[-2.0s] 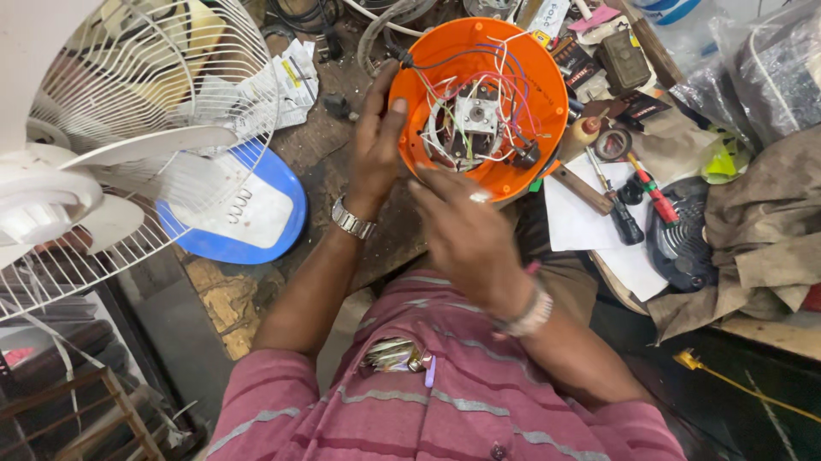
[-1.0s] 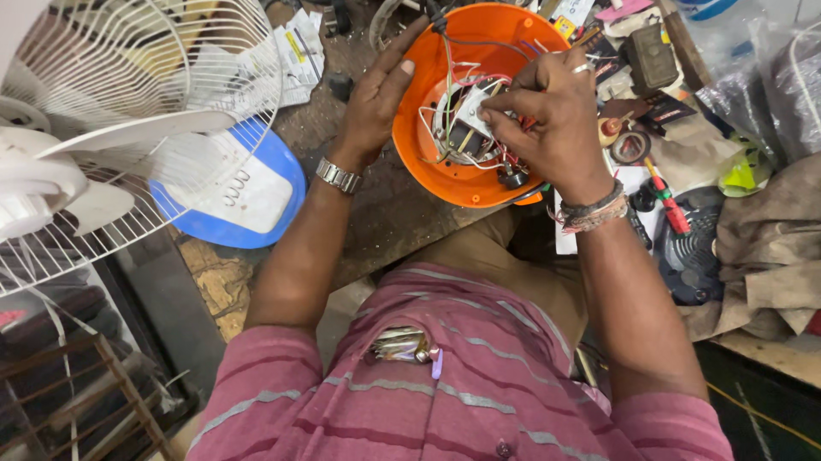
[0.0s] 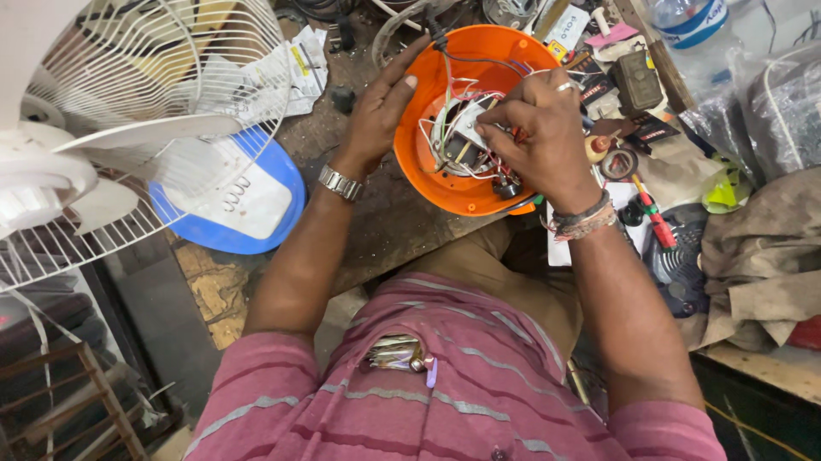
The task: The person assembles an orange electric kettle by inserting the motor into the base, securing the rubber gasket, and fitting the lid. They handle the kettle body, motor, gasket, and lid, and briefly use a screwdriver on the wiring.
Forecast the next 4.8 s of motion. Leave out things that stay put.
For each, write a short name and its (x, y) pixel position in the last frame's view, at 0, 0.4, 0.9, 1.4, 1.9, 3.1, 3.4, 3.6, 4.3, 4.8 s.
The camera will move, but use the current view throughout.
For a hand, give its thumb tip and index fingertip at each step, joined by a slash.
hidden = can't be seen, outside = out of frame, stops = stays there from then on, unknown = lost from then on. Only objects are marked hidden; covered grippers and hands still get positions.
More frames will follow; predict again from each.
left hand: (414, 82)/(425, 41) (416, 76)/(425, 37) (338, 135)/(328, 120) (367, 73)/(373, 50) (379, 39)/(377, 43) (463, 240)/(464, 230) (467, 243)/(470, 234) (446, 234)/(448, 224) (398, 133)/(398, 119) (392, 189)/(390, 178)
right hand: (484, 133)/(487, 124) (484, 130)/(493, 112) (545, 233)/(565, 223) (473, 268)/(473, 252) (480, 269)/(476, 255) (670, 236)/(686, 223) (670, 242)/(700, 222) (594, 233)/(614, 210) (533, 153)/(516, 142) (534, 212)/(542, 194)

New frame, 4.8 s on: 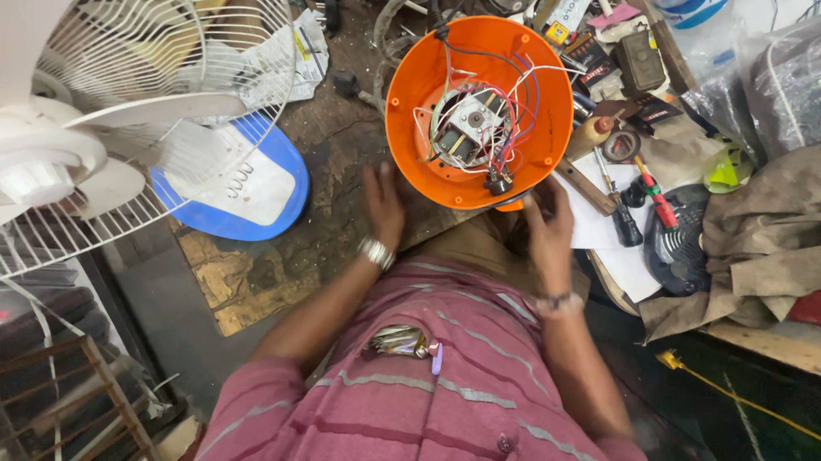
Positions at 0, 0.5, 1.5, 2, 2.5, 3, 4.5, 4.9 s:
orange plastic housing with motor and wires: (478, 114) (478, 114) (478, 114) (478, 114) (478, 114) (478, 114) (427, 138) (446, 130)
left hand: (386, 180)/(385, 170) (371, 251)/(360, 253) (371, 244)/(361, 240) (374, 241)/(365, 234) (384, 234)/(372, 230) (368, 230)/(361, 223) (377, 144)/(395, 133) (370, 144)/(383, 128)
right hand: (531, 200)/(538, 183) (590, 269)/(595, 244) (591, 291)/(589, 260) (590, 285)/(593, 259) (604, 266)/(613, 243) (588, 264)/(602, 239) (481, 126)/(483, 112) (491, 124)/(490, 113)

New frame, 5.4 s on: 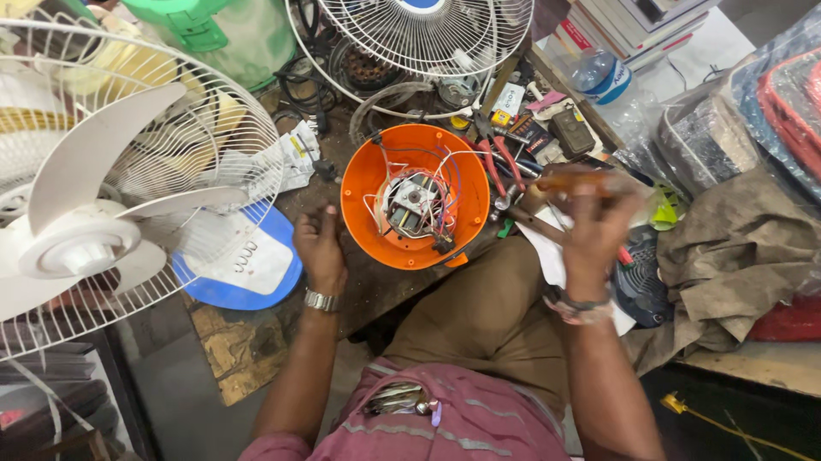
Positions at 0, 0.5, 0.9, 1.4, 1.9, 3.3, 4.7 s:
long screwdriver with amber handle: (564, 183) (584, 193) (578, 196) (571, 194) (566, 195) (511, 179) (399, 152)
left hand: (330, 209)/(327, 204) (385, 188)/(390, 174) (405, 180)/(413, 167) (403, 182)/(414, 173) (402, 188)/(411, 175) (399, 203)/(390, 152) (344, 171)/(372, 159)
right hand: (589, 181)/(611, 170) (639, 200)/(707, 183) (629, 204)/(696, 188) (626, 197)/(688, 180) (613, 194)/(681, 182) (545, 171)/(600, 139) (392, 157)/(407, 105)

